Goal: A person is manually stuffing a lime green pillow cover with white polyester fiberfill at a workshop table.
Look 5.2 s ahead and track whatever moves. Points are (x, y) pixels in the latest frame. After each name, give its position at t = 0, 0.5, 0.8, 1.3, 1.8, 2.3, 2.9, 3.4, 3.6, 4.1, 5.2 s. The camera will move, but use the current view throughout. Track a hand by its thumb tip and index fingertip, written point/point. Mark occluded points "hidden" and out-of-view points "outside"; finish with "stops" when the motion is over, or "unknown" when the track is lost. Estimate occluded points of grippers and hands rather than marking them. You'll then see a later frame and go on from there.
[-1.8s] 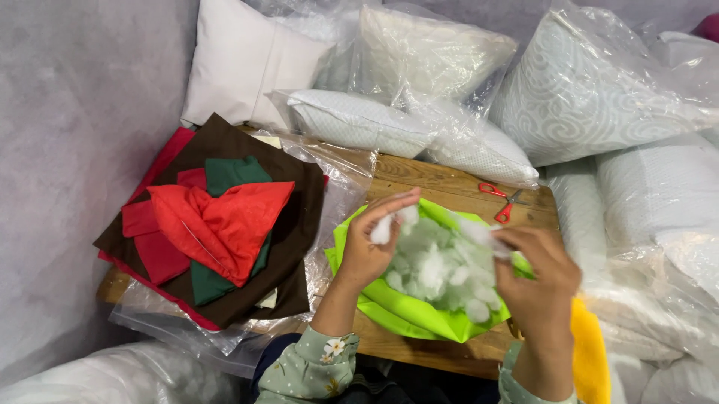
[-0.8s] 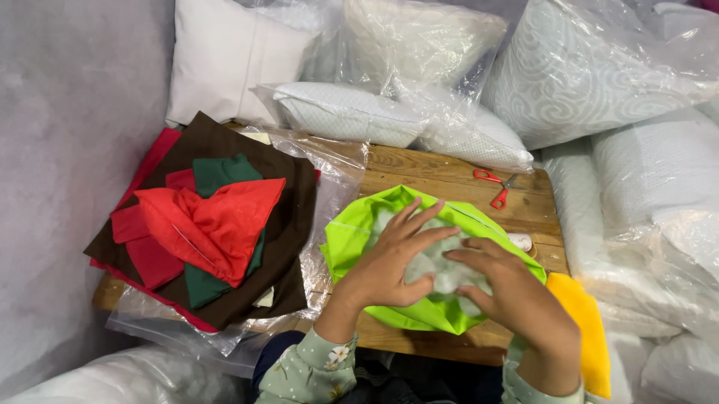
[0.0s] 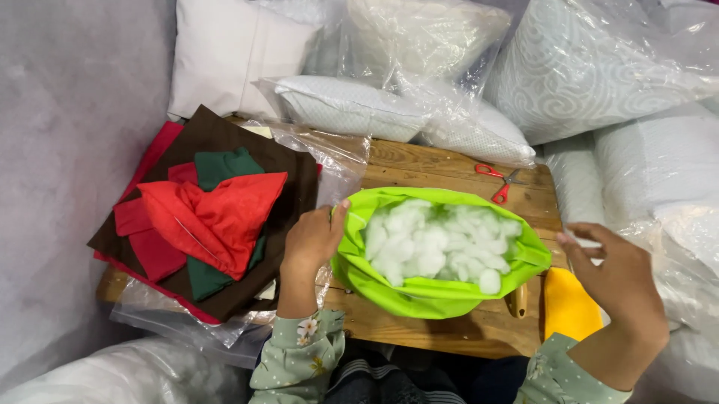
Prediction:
lime green pillow cover: (438, 254) (448, 245) (430, 239) (428, 249) (431, 259) (431, 259) (427, 266) (372, 258) stops
left hand: (346, 200)/(337, 221) (343, 199)/(328, 213) (313, 193)/(295, 201) (306, 188)/(293, 205) (400, 233)/(401, 222) (414, 257)/(417, 226) (372, 217)/(372, 198) outside outside outside outside
right hand: (554, 243)/(561, 236) (595, 239)/(589, 271) (590, 229)/(579, 256) (586, 236)/(596, 282) (493, 249)/(485, 241) (446, 272)/(443, 237) (532, 262)/(534, 268) (391, 313)/(370, 301) outside outside outside

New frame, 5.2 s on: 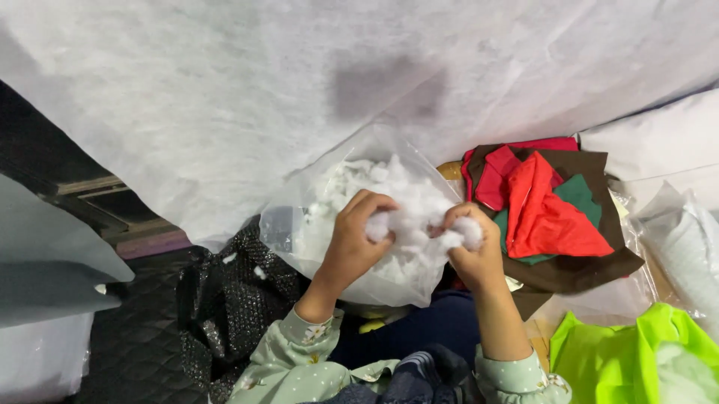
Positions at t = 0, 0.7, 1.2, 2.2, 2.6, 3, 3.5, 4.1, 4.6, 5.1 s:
large clump of white fiberfill: (418, 222) (401, 205) (439, 237) outside outside (683, 313) (714, 361) (713, 389) outside (681, 342)
left hand: (393, 238)/(399, 208) (372, 214)/(391, 209) (418, 291)/(421, 172) outside (696, 354)/(703, 350) (681, 334)/(690, 333) (708, 366)/(717, 363) (706, 392)/(705, 371) (689, 397)/(700, 367) (624, 351)/(636, 329)
right hand: (439, 242)/(438, 227) (414, 227)/(409, 197) (450, 251)/(462, 226) outside outside outside outside outside outside outside

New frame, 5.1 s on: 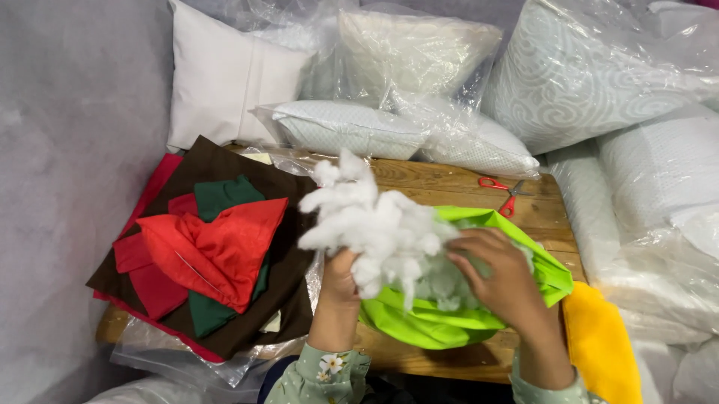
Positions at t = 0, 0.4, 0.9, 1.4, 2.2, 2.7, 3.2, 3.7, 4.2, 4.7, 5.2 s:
large clump of white fiberfill: (371, 228) (403, 236) (410, 260) (367, 235) (407, 283) (375, 251) (399, 255) (404, 262) (374, 245) (388, 249) (376, 246)
left hand: (374, 258)/(363, 230) (363, 264)/(352, 237) (385, 253)/(370, 222) (393, 254)/(374, 220) (429, 289)/(417, 269) (367, 254)/(358, 227) (403, 260)/(386, 219) (410, 270)/(392, 225) (381, 243)/(356, 206) (404, 258)/(382, 217) (388, 251)/(366, 215)
right hand: (455, 260)/(454, 256) (459, 278)/(469, 239) (504, 283)/(489, 275) (469, 276)/(470, 252) (465, 301)/(435, 280) (468, 256)/(488, 231) (454, 296)/(460, 251) (465, 284)/(454, 285) (413, 295)/(418, 271) (448, 299)/(451, 258) (480, 288)/(470, 289)

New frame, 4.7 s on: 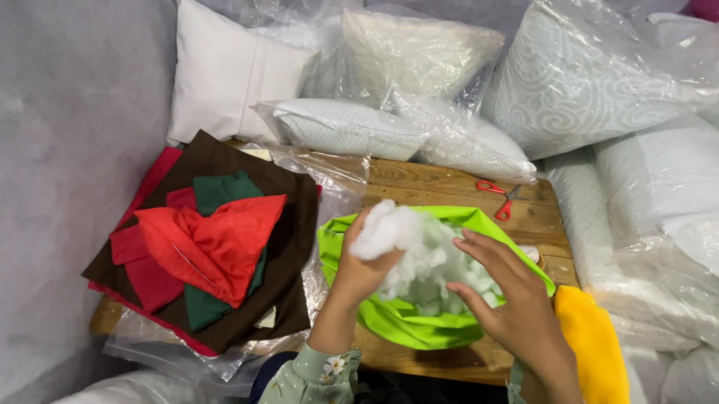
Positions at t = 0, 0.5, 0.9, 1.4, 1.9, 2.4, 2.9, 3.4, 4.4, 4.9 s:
large clump of white fiberfill: (391, 238) (379, 234) (364, 226) (400, 241) (405, 247) (365, 225) (404, 248) (421, 267) (384, 231) (405, 240)
left hand: (406, 247)/(386, 207) (391, 239)/(371, 204) (381, 229)/(357, 199) (414, 252)/(390, 210) (414, 254)/(397, 216) (384, 230)/(363, 205) (422, 260)/(407, 220) (427, 282)/(426, 257) (406, 242)/(392, 215) (430, 256)/(411, 228)
right hand: (448, 286)/(453, 246) (480, 276)/(470, 277) (445, 272)/(439, 247) (455, 284)/(470, 253) (460, 272)/(452, 273) (458, 263)/(449, 244) (449, 285)/(458, 248) (479, 276)/(464, 275) (457, 275)/(449, 261) (483, 293)/(475, 269)

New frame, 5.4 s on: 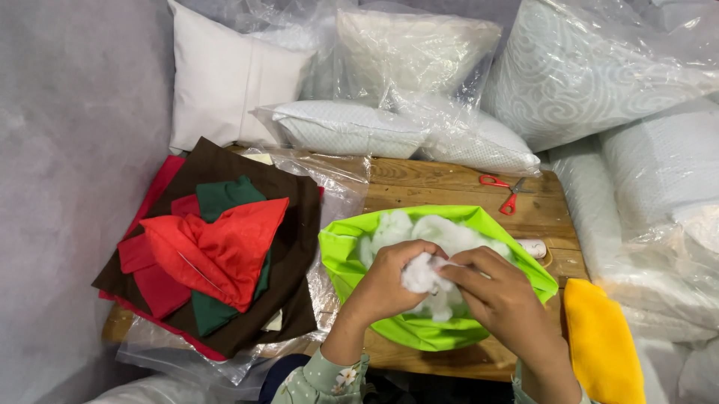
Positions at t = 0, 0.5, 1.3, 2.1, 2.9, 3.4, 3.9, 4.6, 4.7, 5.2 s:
large clump of white fiberfill: (425, 275) (392, 247) (388, 256) (398, 260) (369, 257) (398, 272) (403, 266) (412, 267) (417, 270) (375, 253)
left hand: (430, 284)/(442, 258) (409, 251)/(404, 227) (391, 265)/(396, 234) (419, 277)/(414, 237) (405, 264)/(398, 245) (420, 275)/(417, 263) (408, 281)/(416, 247) (441, 290)/(425, 227) (440, 292)/(431, 234) (407, 251)/(398, 248)
right hand: (459, 279)/(441, 271) (453, 265)/(450, 237) (509, 258)/(504, 257) (446, 314)/(458, 283) (538, 267)/(522, 259) (477, 278)/(482, 284) (500, 266)/(488, 249) (443, 302)/(441, 261) (427, 304)/(415, 276) (523, 261)/(512, 253)

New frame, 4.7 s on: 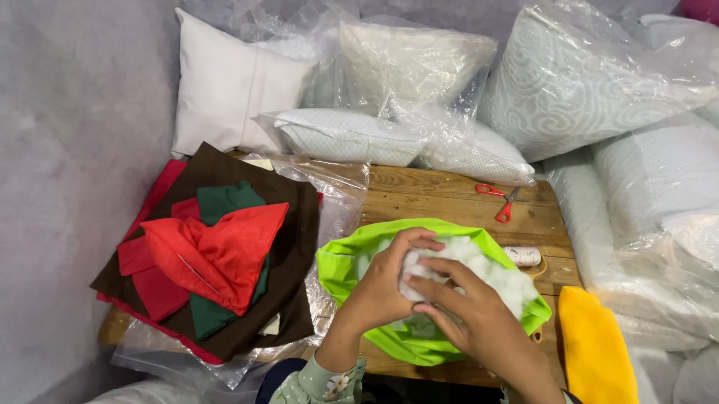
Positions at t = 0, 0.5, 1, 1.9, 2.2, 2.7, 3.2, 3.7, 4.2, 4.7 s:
large clump of white fiberfill: (416, 274) (375, 257) (375, 236) (413, 271) (420, 271) (360, 245) (412, 263) (417, 287) (396, 256) (399, 263)
left hand: (438, 296)/(430, 239) (407, 255)/(398, 252) (375, 228)/(393, 222) (420, 268)/(419, 263) (422, 268)/(429, 263) (379, 244)/(378, 234) (415, 267)/(421, 258) (438, 288)/(437, 285) (408, 265)/(399, 242) (412, 268)/(395, 255)
right hand: (426, 307)/(414, 280) (519, 266)/(508, 258) (450, 303)/(437, 272) (498, 277)/(484, 272) (458, 291)/(458, 277) (528, 271)/(533, 269) (459, 285)/(463, 255) (486, 287)/(473, 288) (455, 268)/(440, 250) (468, 284)/(464, 249)

